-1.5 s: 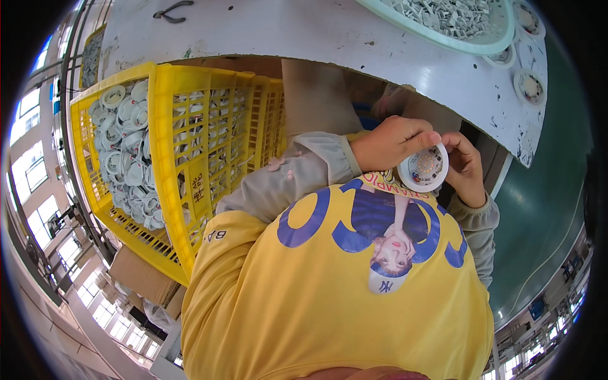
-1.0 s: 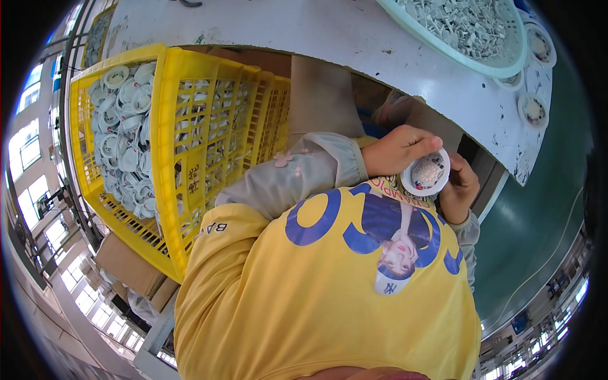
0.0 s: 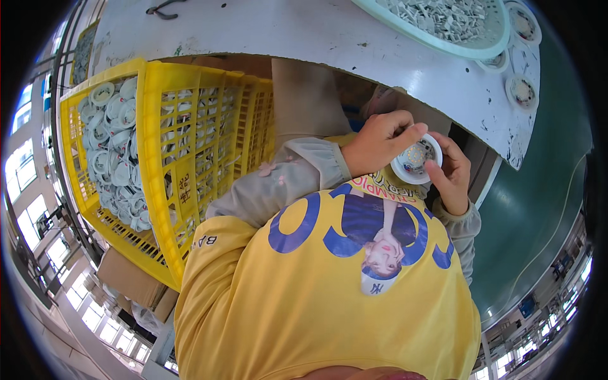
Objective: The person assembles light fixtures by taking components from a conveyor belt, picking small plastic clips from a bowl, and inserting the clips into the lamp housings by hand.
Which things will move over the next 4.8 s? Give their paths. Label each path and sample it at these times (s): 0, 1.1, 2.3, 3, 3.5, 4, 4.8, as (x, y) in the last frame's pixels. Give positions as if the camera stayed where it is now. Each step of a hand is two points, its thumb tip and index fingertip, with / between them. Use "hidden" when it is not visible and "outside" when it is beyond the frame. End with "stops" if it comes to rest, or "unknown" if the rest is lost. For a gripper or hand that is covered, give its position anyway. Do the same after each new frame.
left hand: (418, 128)/(410, 140) (417, 137)/(419, 133) (412, 139)/(410, 139) (413, 140)/(413, 140) (406, 126)/(406, 140) (414, 141)/(409, 146) (415, 143)/(407, 147)
right hand: (431, 159)/(429, 135) (426, 149)/(430, 137) (414, 145)/(429, 127) (415, 147)/(426, 131) (437, 147)/(421, 136) (432, 158)/(421, 144) (426, 157)/(416, 145)

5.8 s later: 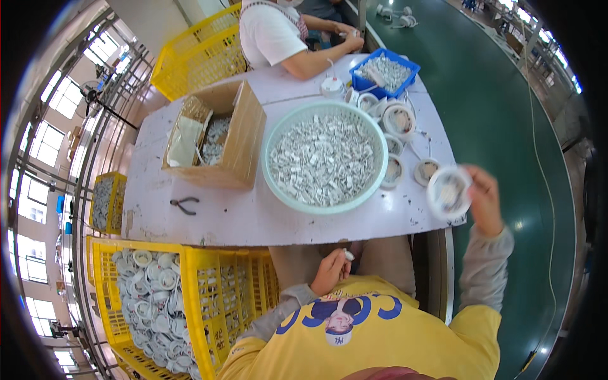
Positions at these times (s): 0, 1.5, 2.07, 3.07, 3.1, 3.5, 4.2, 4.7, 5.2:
round white lamp housing with wire: (449, 193) (390, 48) (366, 253) (348, 262) (347, 263) (349, 271) (348, 275) (354, 277) (361, 273)
small white plastic clip: hidden hidden hidden (346, 165) (347, 165) (351, 190) (358, 250) (356, 257) hidden
left hand: (342, 254)/(351, 260) (342, 262)/(343, 261) (334, 255)/(347, 250) (341, 258)/(343, 249) (343, 259)/(344, 249) (349, 268)/(351, 252) (350, 269)/(353, 264) (354, 269)/(357, 264) (361, 266)/(365, 261)
right hand: (467, 186)/(457, 168) (393, 68)/(395, 62) (364, 267)/(372, 261) (340, 172)/(339, 168) (340, 171)/(338, 167) (357, 188)/(352, 185) (364, 250)/(365, 247) (362, 260)/(359, 257) (374, 256)/(368, 251)

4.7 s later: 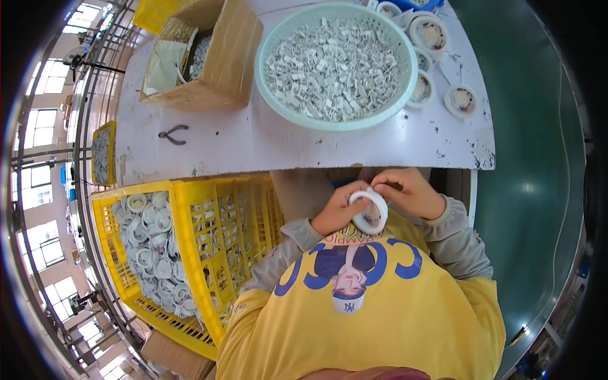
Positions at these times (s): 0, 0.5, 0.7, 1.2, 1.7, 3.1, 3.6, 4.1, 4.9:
round white lamp housing with wire: (369, 211) (377, 208) (380, 207) (384, 206) (385, 207) (385, 216) (380, 214) (380, 219) (377, 222)
left hand: (369, 201)/(373, 196) (378, 200)/(382, 194) (380, 200)/(382, 193) (382, 197)/(381, 188) (384, 202)/(383, 190) (384, 211)/(383, 197) (379, 209)/(377, 195) (375, 201)/(373, 202) (374, 202)/(378, 209)
right hand: (380, 192)/(375, 187) (393, 188)/(386, 181) (393, 188)/(387, 182) (395, 190)/(392, 182) (395, 192)/(390, 185) (403, 203)/(393, 201) (389, 211)/(385, 199) (387, 214)/(388, 211) (387, 219)/(387, 214)

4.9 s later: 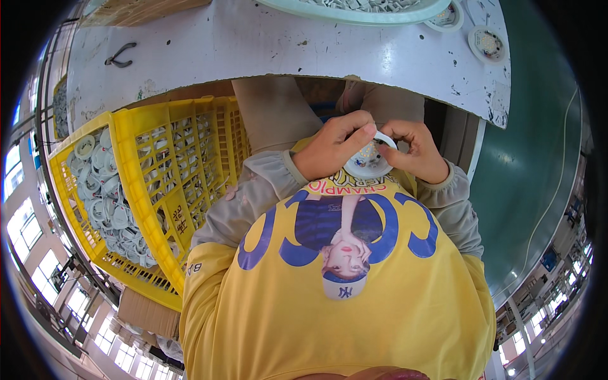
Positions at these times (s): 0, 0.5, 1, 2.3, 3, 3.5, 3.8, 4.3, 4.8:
round white lamp housing with wire: (370, 155) (369, 159) (369, 162) (374, 145) (343, 146) (347, 137) (326, 128) (284, 115) (90, 190)
left hand: (371, 128)/(372, 138) (370, 134)/(366, 143) (371, 139)/(366, 146) (364, 130)/(372, 130) (329, 119)/(351, 128) (331, 108)/(350, 120) (312, 93)/(337, 109) (273, 79)/(309, 99) (97, 196)/(94, 190)
right hand: (382, 152)/(383, 147) (381, 156)/(384, 153) (380, 159)/(383, 156) (382, 150)/(386, 141) (368, 140)/(363, 124) (361, 158)/(371, 133) (373, 154)/(380, 125) (426, 113)/(422, 106) (502, 50)/(507, 39)

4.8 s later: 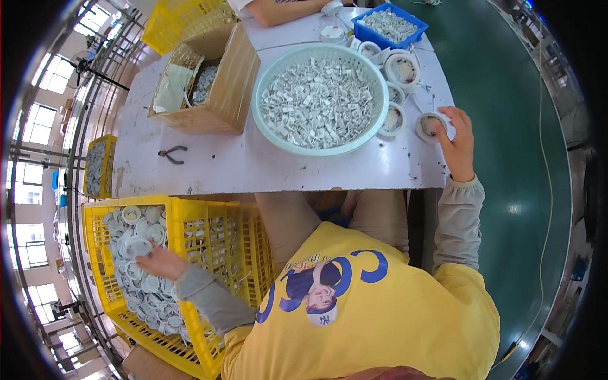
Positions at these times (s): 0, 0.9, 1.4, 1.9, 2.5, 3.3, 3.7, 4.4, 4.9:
round white lamp housing with wire: (433, 127) (417, 205) (343, 204) (294, 209) (306, 208) (345, 218) (349, 221) (364, 225) (363, 226)
small white plastic clip: hidden hidden hidden hidden (335, 107) (356, 162) (357, 184) hidden hidden
left hand: (142, 255)/(139, 249) (290, 179)/(298, 171) (332, 204)/(328, 185) (293, 200)/(315, 191) (310, 204)/(322, 189) (339, 205)/(343, 206) (345, 213)/(345, 210) (359, 219)/(357, 215) (363, 223)/(355, 215)
right hand: (437, 125)/(439, 113) (434, 211)/(426, 182) (370, 217)/(364, 186) (347, 118)/(342, 112) (340, 113)/(340, 108) (362, 162)/(357, 154) (365, 186)/(359, 179) (370, 206)/(368, 200) (373, 209)/(369, 204)

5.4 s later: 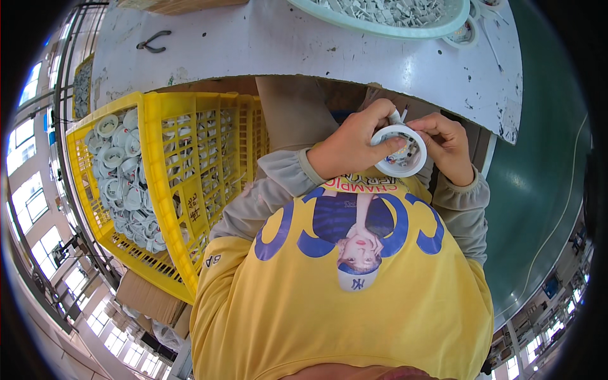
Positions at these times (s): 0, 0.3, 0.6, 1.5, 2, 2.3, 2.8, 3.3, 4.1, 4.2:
round white lamp housing with wire: (398, 150) (397, 152) (397, 153) (393, 154) (391, 158) (392, 162) (391, 166) (378, 138) (378, 121) (376, 120)
left hand: (402, 144)/(396, 125) (401, 148)/(398, 129) (400, 148)/(397, 131) (397, 145)/(391, 137) (392, 143)/(388, 142) (392, 146)/(390, 145) (391, 150)/(391, 151) (367, 115)/(381, 123) (367, 95)/(388, 101) (365, 93)/(387, 98)
right hand: (417, 134)/(409, 127) (418, 136)/(410, 129) (423, 137)/(412, 126) (404, 148)/(404, 139) (403, 152)/(404, 146) (403, 155)/(408, 152) (400, 162)/(406, 161) (408, 135)/(403, 119) (399, 124)/(394, 105) (398, 128)/(397, 108)

